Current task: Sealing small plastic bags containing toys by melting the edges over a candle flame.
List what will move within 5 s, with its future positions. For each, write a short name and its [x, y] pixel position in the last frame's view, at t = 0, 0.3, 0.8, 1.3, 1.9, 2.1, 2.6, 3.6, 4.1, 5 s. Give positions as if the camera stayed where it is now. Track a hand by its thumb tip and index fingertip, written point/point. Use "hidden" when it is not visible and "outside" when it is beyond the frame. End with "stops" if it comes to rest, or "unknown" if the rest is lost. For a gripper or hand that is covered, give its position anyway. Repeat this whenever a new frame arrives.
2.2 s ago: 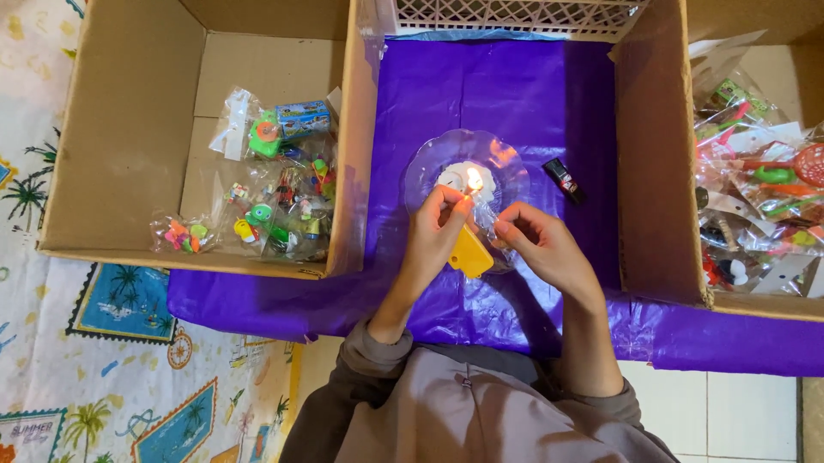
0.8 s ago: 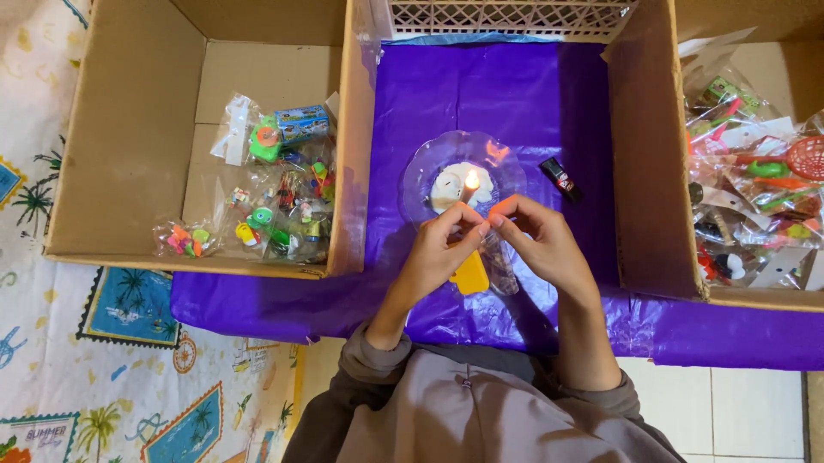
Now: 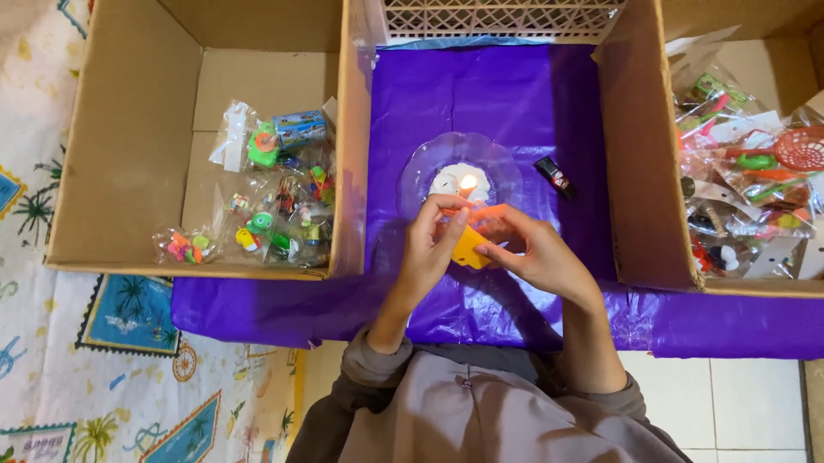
bagged yellow toy camera: [470, 247] [528, 229] [694, 186] stops
bagged blue, green and yellow toys: [313, 234] [313, 234] hidden hidden hidden hidden hidden hidden hidden [349, 193]
left hand: [466, 213]/[469, 205] [501, 222]/[499, 205] [594, 236]/[599, 216] [579, 231]/[584, 197] [200, 232]/[197, 211] [216, 228]/[201, 201] [279, 134]/[276, 97] [335, 175]/[325, 167] [331, 179]/[329, 169] [316, 146]/[345, 168]
right hand: [477, 250]/[469, 219] [547, 237]/[551, 208] outside [734, 225]/[779, 186] [387, 205]/[364, 177] [319, 227]/[293, 204] [306, 225]/[299, 214] [311, 209]/[298, 207] [312, 214]/[300, 212] [389, 190]/[412, 136]

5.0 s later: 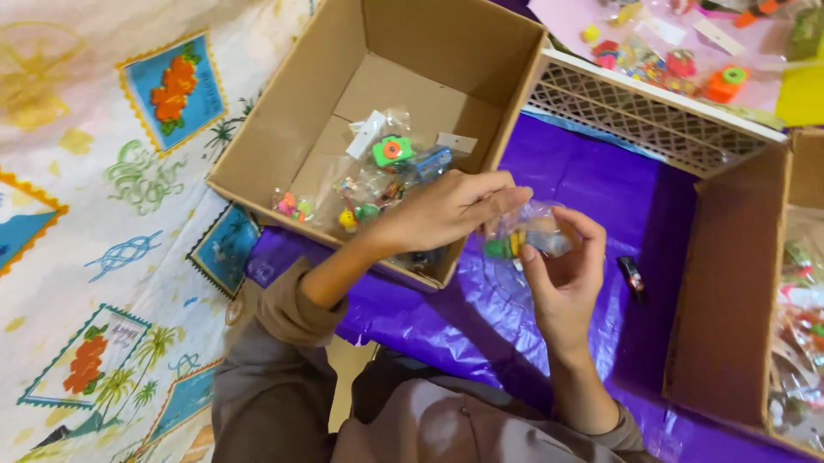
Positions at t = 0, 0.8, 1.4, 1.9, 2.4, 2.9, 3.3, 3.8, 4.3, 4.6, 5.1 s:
bagged blue, green and yellow toys: [525, 242] [618, 310] [628, 314] [603, 309] [597, 326] [601, 314] [609, 313] [620, 316] [613, 315] stops
left hand: [522, 195]/[515, 216] [633, 288]/[637, 254] [622, 327]/[625, 266] [602, 328]/[612, 270] [583, 253]/[583, 236] [557, 247]/[549, 230] [594, 317]/[577, 228] [598, 321]/[578, 230] [587, 323]/[593, 301] [585, 321]/[589, 299] [589, 331]/[591, 303]
right hand: [529, 246]/[567, 209] [671, 303]/[671, 302] [708, 301]/[701, 309] [722, 309]/[711, 285] [620, 317]/[632, 307] [633, 328]/[668, 295] [642, 320]/[685, 287] [613, 330]/[632, 306] [624, 321]/[650, 302] [620, 318]/[647, 296] [611, 334]/[634, 301]

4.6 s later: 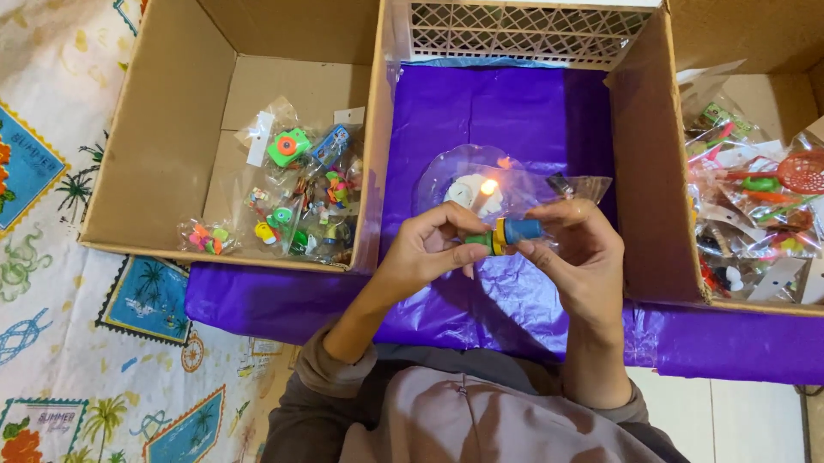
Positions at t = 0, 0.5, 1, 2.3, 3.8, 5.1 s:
bagged blue, green and yellow toys: [503, 235] [506, 241] [498, 239] [494, 240] [479, 242] [490, 238]
left hand: [483, 254]/[484, 231] [494, 263]/[490, 234] [498, 268]/[490, 222] [493, 263]/[491, 215] [486, 261]/[477, 219] [481, 244]/[469, 224]
right hand: [520, 239]/[539, 209] [516, 258]/[528, 218] [508, 236]/[519, 225] [500, 233]/[504, 213] [503, 259]/[520, 208] [494, 258]/[503, 224]

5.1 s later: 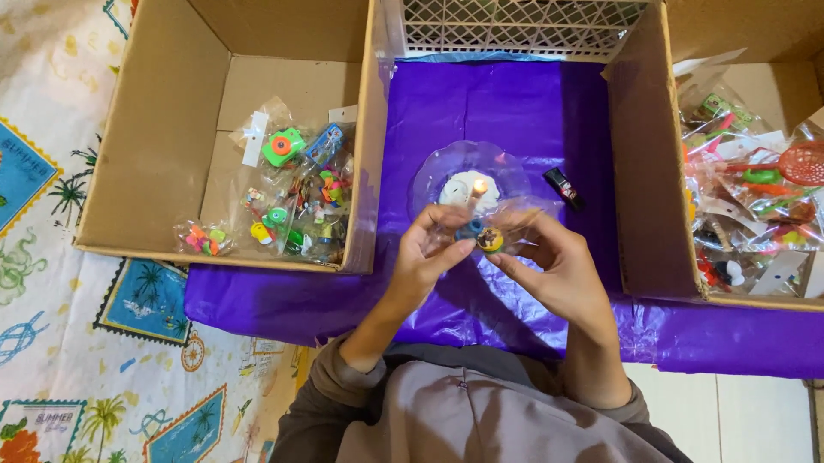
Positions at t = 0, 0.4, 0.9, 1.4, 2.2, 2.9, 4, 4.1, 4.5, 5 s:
bagged blue, green and yellow toys: [480, 235] [477, 237] [475, 236] [467, 254] [471, 258] [480, 237] [481, 231] [482, 231] [485, 239] [484, 252]
left hand: [472, 241]/[460, 221] [474, 248]/[465, 208] [478, 242]/[472, 220] [466, 225]/[461, 215] [450, 209]/[459, 214] [451, 208]/[446, 198] [455, 212]/[456, 210] [455, 214]/[457, 212] [456, 214]/[456, 209] [482, 228]/[485, 225]
right hand: [485, 255]/[493, 221] [487, 257]/[496, 223] [486, 260]/[490, 222] [493, 245]/[495, 215] [511, 227]/[508, 214] [508, 225]/[513, 206] [512, 219]/[517, 215] [516, 219]/[522, 214] [515, 219]/[520, 213] [493, 231]/[498, 219]

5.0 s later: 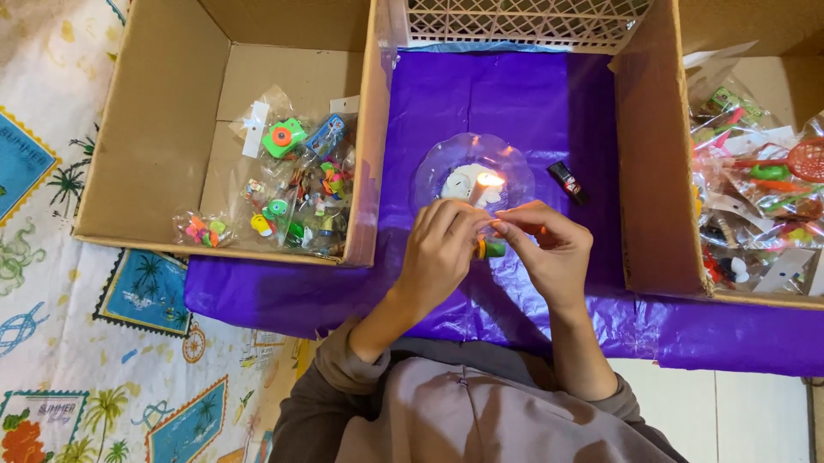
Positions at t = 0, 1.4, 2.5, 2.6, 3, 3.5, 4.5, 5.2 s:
bagged blue, green and yellow toys: [485, 246] [482, 232] [475, 230] [475, 230] [460, 230] [455, 230] [459, 227] [466, 225]
left hand: [484, 221]/[487, 218] [482, 210]/[483, 214] [441, 199]/[446, 204] [439, 199]/[444, 207] [420, 199]/[427, 209] [416, 197]/[422, 210] [417, 194]/[424, 208] [427, 190]/[434, 203]
right hand: [495, 224]/[500, 213] [499, 219]/[495, 215] [506, 188]/[500, 199] [507, 189]/[500, 200] [486, 187]/[482, 198] [481, 185]/[480, 198] [483, 184]/[481, 195] [497, 183]/[492, 190]

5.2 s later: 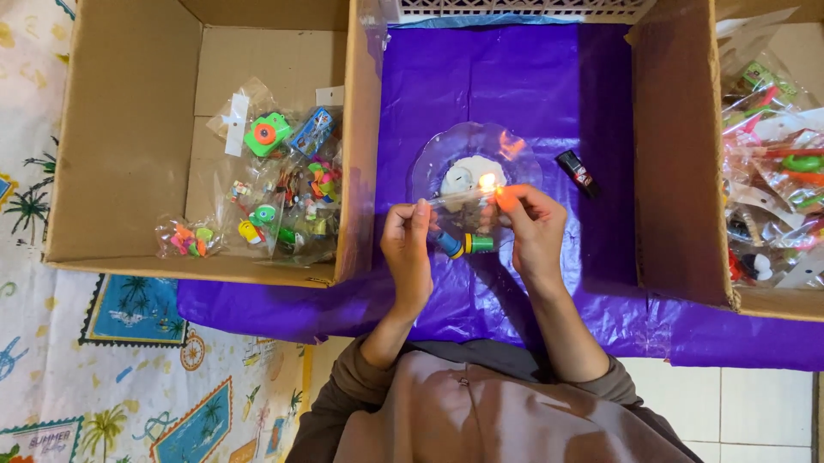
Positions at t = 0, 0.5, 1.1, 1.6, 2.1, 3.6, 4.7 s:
bagged blue, green and yellow toys: [463, 239] [467, 242] [463, 253] [460, 252] [470, 259] [465, 244] [468, 242]
left hand: [420, 202]/[428, 215] [428, 209]/[434, 221] [431, 228]/[430, 240] [430, 231]/[431, 244] [428, 234]/[437, 233] [428, 203]/[433, 210] [426, 197]/[434, 207]
right hand: [497, 191]/[492, 199] [505, 198]/[497, 204] [504, 218]/[497, 218] [489, 230]/[488, 223] [499, 225]/[491, 225] [501, 201]/[495, 208] [506, 195]/[501, 201]

